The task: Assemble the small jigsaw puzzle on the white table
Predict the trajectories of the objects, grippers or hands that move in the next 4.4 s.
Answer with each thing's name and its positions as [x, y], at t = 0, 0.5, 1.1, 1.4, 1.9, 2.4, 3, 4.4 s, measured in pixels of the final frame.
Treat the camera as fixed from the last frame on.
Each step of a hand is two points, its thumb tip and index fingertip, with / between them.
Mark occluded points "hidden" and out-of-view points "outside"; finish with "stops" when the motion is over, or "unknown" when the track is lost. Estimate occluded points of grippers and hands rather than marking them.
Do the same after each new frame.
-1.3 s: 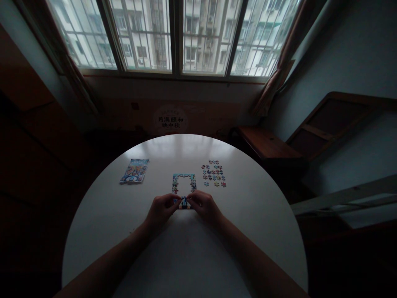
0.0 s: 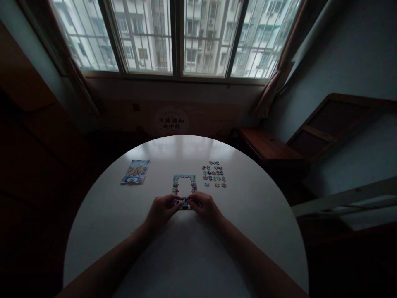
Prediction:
blue and white puzzle piece: [185, 199] [185, 200] [183, 197] [180, 195] [179, 194] [177, 193] [178, 193] [176, 196]
left hand: [182, 203]/[181, 201] [182, 204]/[181, 201] [181, 201]/[179, 198] [179, 199]/[177, 197] [179, 197]/[176, 196] stops
right hand: [188, 201]/[187, 202] [188, 201]/[187, 202] [189, 201]/[187, 200] [190, 201]/[184, 195] [191, 201]/[184, 195] [197, 194]/[191, 189] [196, 195]/[190, 191] [196, 196]/[190, 194]

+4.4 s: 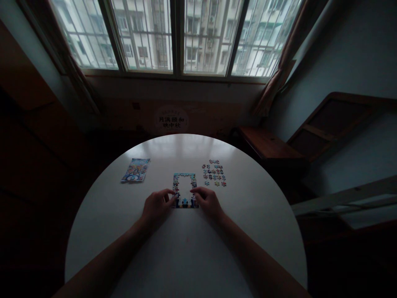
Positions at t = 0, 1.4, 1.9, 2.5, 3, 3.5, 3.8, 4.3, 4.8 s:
blue and white puzzle piece: [176, 195] [187, 196] [193, 195] [191, 196] [186, 199] [185, 197] [191, 195] stops
left hand: [176, 196]/[175, 195] [182, 204]/[182, 200] [181, 206]/[182, 205] [181, 208]/[183, 206] [182, 204]/[183, 200] [181, 201]/[184, 197] [181, 204]/[182, 202] [181, 208]/[183, 205] [181, 207]/[184, 204]
right hand: [196, 194]/[190, 192] [191, 196]/[188, 193] [195, 193]/[192, 191] [194, 196]/[191, 194] [189, 199]/[188, 198] [188, 199]/[187, 197] [194, 196]/[190, 194] stops

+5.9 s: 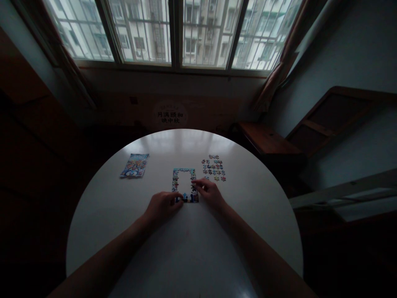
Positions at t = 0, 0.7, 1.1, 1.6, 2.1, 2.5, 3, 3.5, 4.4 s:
right hand: [195, 186]/[191, 184] [192, 190]/[188, 189] [192, 190]/[188, 190] [192, 191]/[187, 189] [191, 192]/[187, 188] [204, 180]/[198, 177] [199, 184]/[194, 183] [195, 191]/[191, 190] [199, 185]/[194, 186]

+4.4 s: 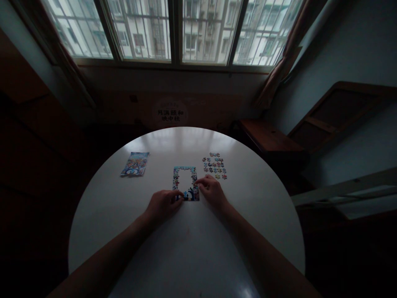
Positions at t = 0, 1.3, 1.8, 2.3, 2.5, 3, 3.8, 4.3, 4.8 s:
left hand: [181, 200]/[184, 197] [181, 199]/[180, 194] [176, 198]/[167, 199] stops
right hand: [199, 183]/[195, 184] [197, 189]/[198, 190] [197, 200]/[205, 200] [197, 196]/[204, 200] [197, 196]/[204, 199] [194, 193]/[190, 187] stops

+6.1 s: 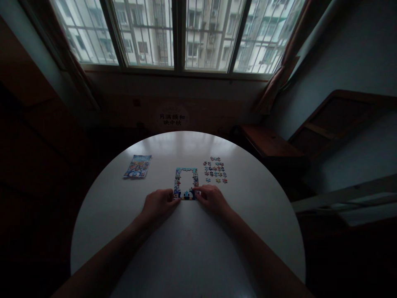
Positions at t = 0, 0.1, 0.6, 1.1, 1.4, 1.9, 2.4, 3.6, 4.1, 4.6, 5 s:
right hand: [196, 194]/[192, 190] [196, 194]/[192, 190] [196, 194]/[192, 190] [196, 194]/[192, 190] [196, 194]/[192, 190] [196, 194]/[193, 186] [196, 194]/[193, 188] [196, 194]/[193, 188] [196, 194]/[193, 188] [196, 192]/[194, 186] [199, 175]/[197, 170]

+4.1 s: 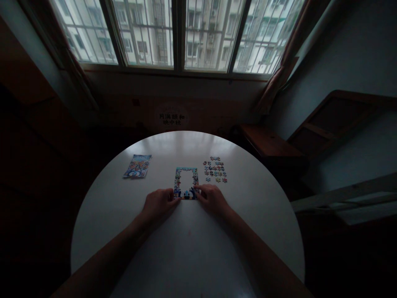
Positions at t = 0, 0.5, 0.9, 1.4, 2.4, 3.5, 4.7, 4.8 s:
dark multicolored puzzle piece: [205, 163] [205, 163] [205, 163] [205, 163] [202, 164] [191, 193] [189, 197] [190, 196]
left hand: [179, 198]/[171, 202] [179, 198]/[171, 202] [179, 199]/[171, 202] [178, 198]/[172, 201] [178, 198]/[171, 202] [183, 199]/[185, 197] [183, 200]/[186, 200] [183, 200]/[185, 200]
right hand: [196, 193]/[193, 187] [196, 192]/[194, 185] [199, 175]/[197, 170] [204, 162]/[207, 160] [201, 164]/[201, 162] [195, 194]/[196, 193] [192, 199]/[191, 197] [194, 197]/[192, 195]

